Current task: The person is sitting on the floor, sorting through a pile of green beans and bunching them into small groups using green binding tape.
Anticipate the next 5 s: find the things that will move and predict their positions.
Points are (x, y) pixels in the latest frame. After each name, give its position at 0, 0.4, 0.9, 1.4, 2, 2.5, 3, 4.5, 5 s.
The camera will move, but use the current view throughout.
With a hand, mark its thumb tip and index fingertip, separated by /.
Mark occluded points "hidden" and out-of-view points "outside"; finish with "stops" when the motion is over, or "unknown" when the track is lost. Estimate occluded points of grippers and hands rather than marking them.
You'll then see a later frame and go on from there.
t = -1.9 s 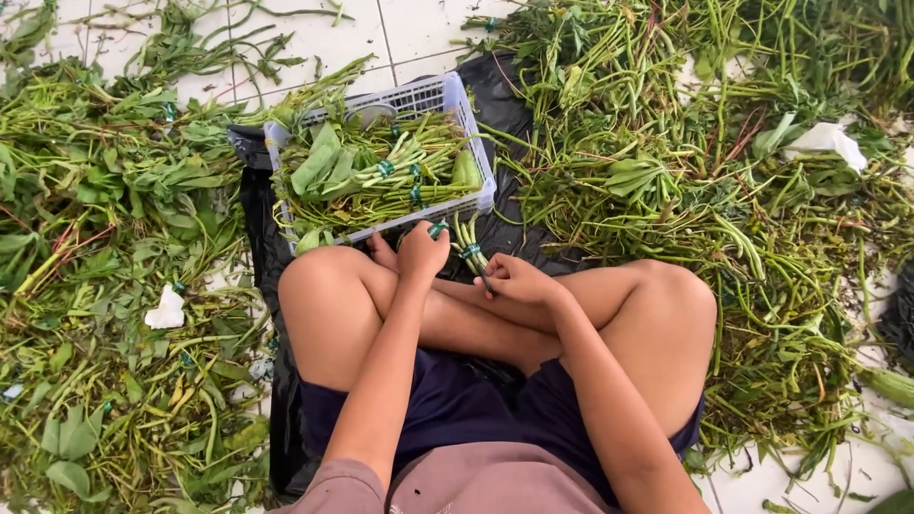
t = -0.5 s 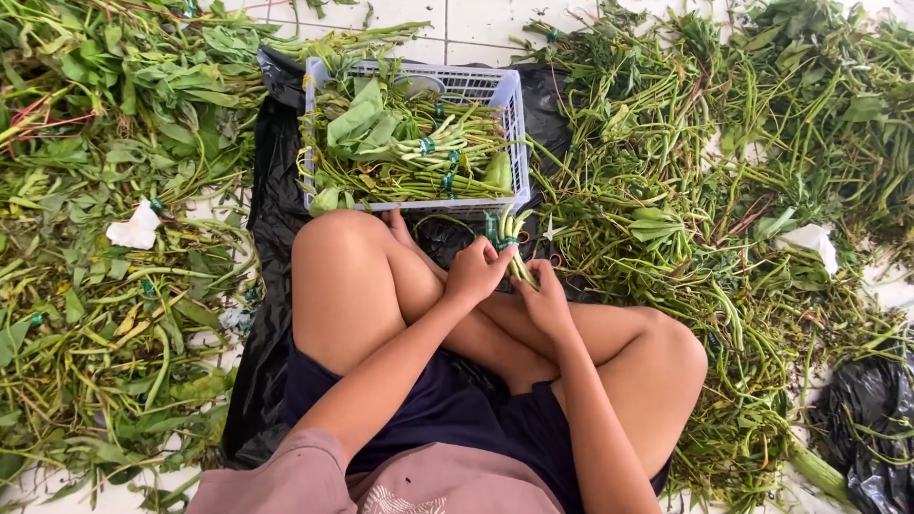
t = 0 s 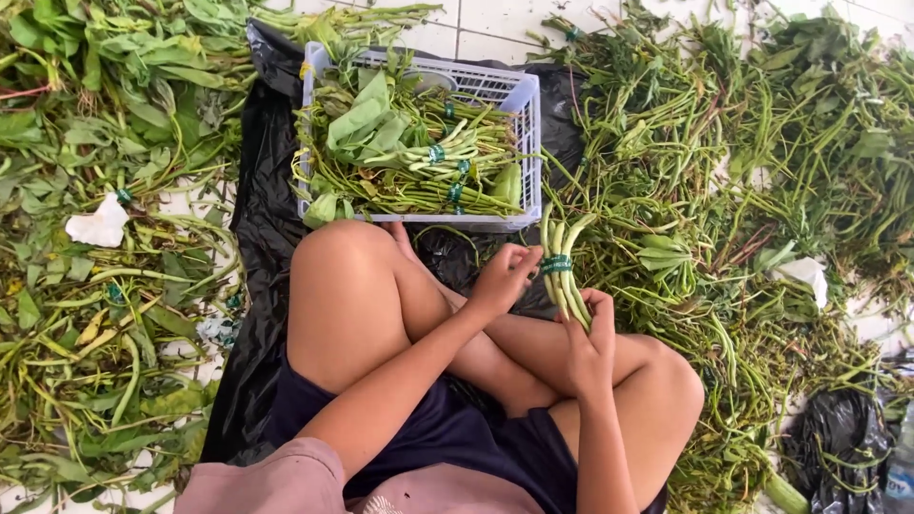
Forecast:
taped bundle of green beans: (558, 266) (508, 204) (477, 199) stops
untied bunch of green beans: hidden hidden hidden hidden hidden hidden (830, 416) (799, 370) (750, 357)
left hand: (544, 249)/(531, 257) (495, 202)/(491, 173) (563, 286)/(555, 276) (594, 325)/(592, 308) (765, 392)/(771, 384) (693, 309)/(703, 273) (702, 318)/(687, 295) (857, 366)/(849, 364) (818, 334)/(830, 294)
right hand: (568, 315)/(576, 297) (526, 219)/(539, 210) (518, 322)/(528, 288) (593, 323)/(595, 310) (723, 382)/(753, 387) (752, 384)/(750, 389) (834, 425)/(824, 422) (768, 383)/(752, 386) (725, 376)/(725, 375)

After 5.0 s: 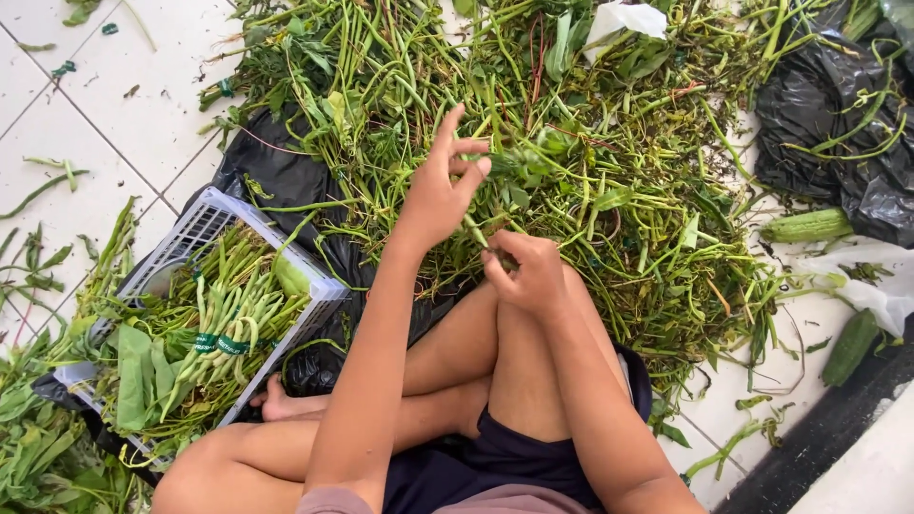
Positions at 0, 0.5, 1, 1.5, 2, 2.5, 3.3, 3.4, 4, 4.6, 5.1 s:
untied bunch of green beans: (476, 231) (446, 241) (441, 215) (336, 269) (338, 256) (346, 247) (335, 253) (331, 256) (339, 257) (322, 257) (330, 251)
left hand: (485, 159)/(463, 108) (400, 236)/(405, 251) (359, 293)/(363, 273) (324, 272)/(360, 275) (330, 265)/(349, 293) (341, 257)/(363, 263) (346, 258)/(354, 261) (343, 256)/(350, 264) (355, 255)/(364, 249) (335, 249)/(346, 253) (330, 248)/(340, 236)
right hand: (486, 260)/(490, 255) (473, 244)/(482, 237) (461, 250)/(464, 272) (355, 306)/(382, 323) (415, 212)/(413, 212) (460, 194)/(477, 167) (403, 216)/(414, 220) (391, 236)/(398, 236) (363, 260)/(371, 261) (365, 255)/(352, 250) (434, 187)/(441, 176)

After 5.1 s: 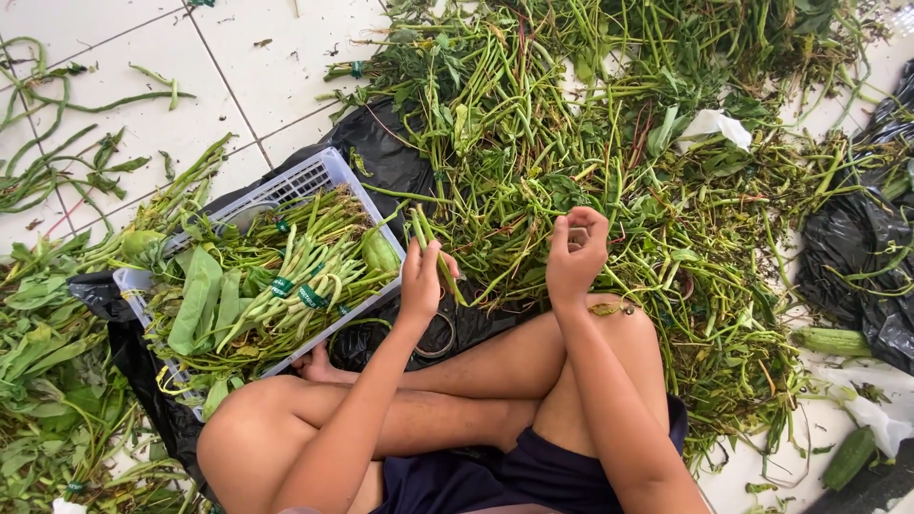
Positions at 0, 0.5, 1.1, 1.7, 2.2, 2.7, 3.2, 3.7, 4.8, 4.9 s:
untied bunch of green beans: (428, 248) (430, 241) (439, 245) (438, 243) (436, 241) (424, 244) (446, 260) (459, 267) (449, 262) (449, 261)
left hand: (432, 244)/(440, 237) (440, 249)/(449, 247) (447, 248)/(457, 255) (445, 249)/(446, 244) (444, 247)/(454, 258) (434, 243)/(440, 268) (465, 255)/(462, 277) (483, 280)/(460, 287) (477, 272)/(454, 283) (472, 264)/(456, 282)
right hand: (564, 219)/(575, 212) (504, 244)/(494, 234) (503, 245)/(518, 214) (510, 245)/(518, 231) (526, 223)/(526, 227) (503, 252)/(500, 252) (484, 253)/(492, 267) (500, 239)/(506, 257) (484, 253)/(482, 266) (478, 261)/(479, 270)

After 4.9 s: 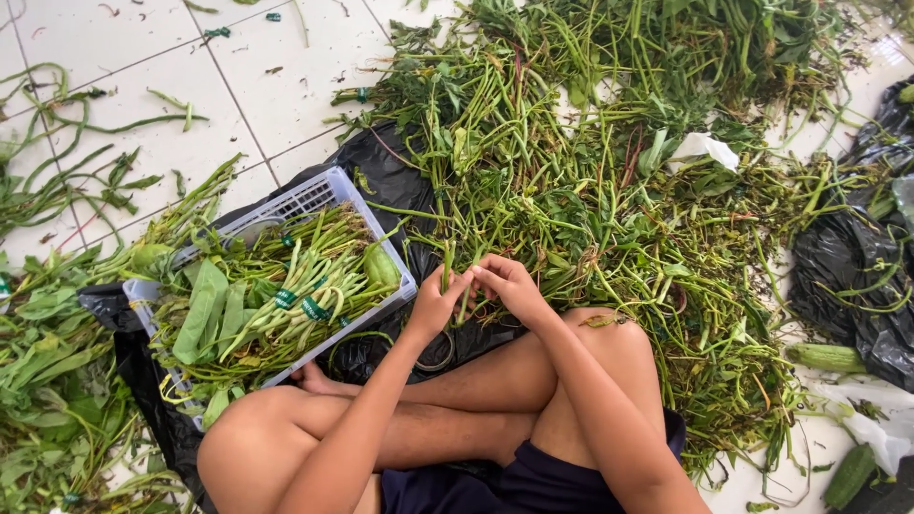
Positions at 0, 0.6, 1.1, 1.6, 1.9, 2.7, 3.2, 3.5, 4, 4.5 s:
untied bunch of green beans: (447, 270) (450, 267) (437, 252) (496, 173) (498, 152) (482, 197) (425, 293) (400, 285) (442, 313) (377, 283)
left hand: (469, 272)/(454, 290) (466, 267)/(457, 288) (447, 250)/(449, 266) (507, 172)/(501, 187) (512, 161)/(495, 167) (489, 208)/(497, 216) (418, 305)/(432, 296) (409, 294)/(422, 291) (442, 307)/(450, 326) (384, 278)/(396, 298)
right hand: (476, 270)/(477, 279) (459, 278)/(467, 293) (500, 216)/(496, 218) (535, 210)/(536, 207) (532, 199)/(531, 201) (526, 203)/(499, 211) (475, 256)/(472, 242) (570, 236)/(559, 232) (461, 283)/(448, 286) (450, 277)/(440, 284)

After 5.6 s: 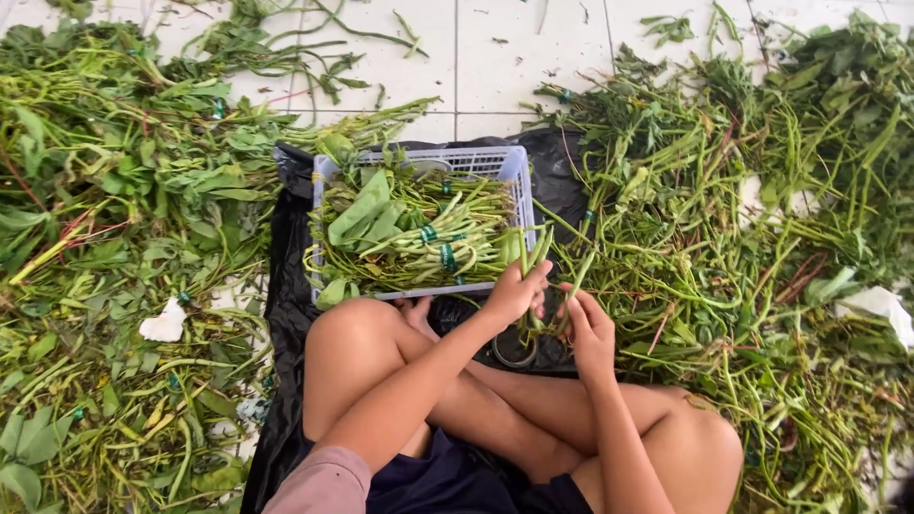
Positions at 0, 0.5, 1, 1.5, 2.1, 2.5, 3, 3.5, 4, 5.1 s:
untied bunch of green beans: (533, 263) (541, 278) (525, 264) (529, 268) (526, 269) (530, 273) (546, 245) (557, 235) (557, 234) (561, 229)
left hand: (547, 261)/(544, 270) (573, 287)/(542, 290) (556, 255)/(540, 277) (556, 255)/(540, 292) (546, 256)/(541, 273) (539, 239)/(532, 260) (569, 230)/(558, 256) (577, 225)/(565, 250) (575, 225)/(565, 247) (578, 215)/(588, 234)
right hand: (574, 303)/(563, 290) (554, 310)/(548, 300) (534, 316)/(536, 304) (535, 319)/(534, 311) (535, 316)/(532, 309) (545, 300)/(543, 292) (591, 276)/(589, 267) (586, 258)/(600, 235) (581, 259)/(604, 232) (593, 256)/(601, 250)

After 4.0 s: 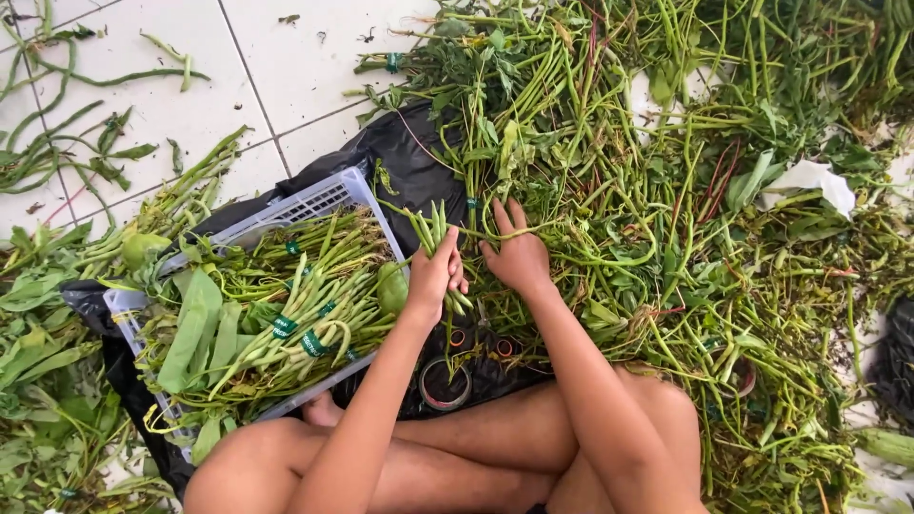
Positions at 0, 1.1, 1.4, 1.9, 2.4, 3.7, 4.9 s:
leafy green sprig: hidden (486, 197) (478, 205) (565, 160) hidden hidden hidden
left hand: (454, 229)/(454, 258) (445, 228)/(467, 242) (448, 232)/(466, 236) (461, 229)/(470, 226) (474, 236)/(484, 230) (462, 226)/(469, 251) (447, 217)/(448, 237)
right hand: (487, 243)/(498, 201) (481, 266)/(487, 254) (492, 240)/(493, 234) (575, 192)/(573, 187) (487, 247)/(487, 213) (491, 233)/(497, 253) (467, 247)/(459, 252)

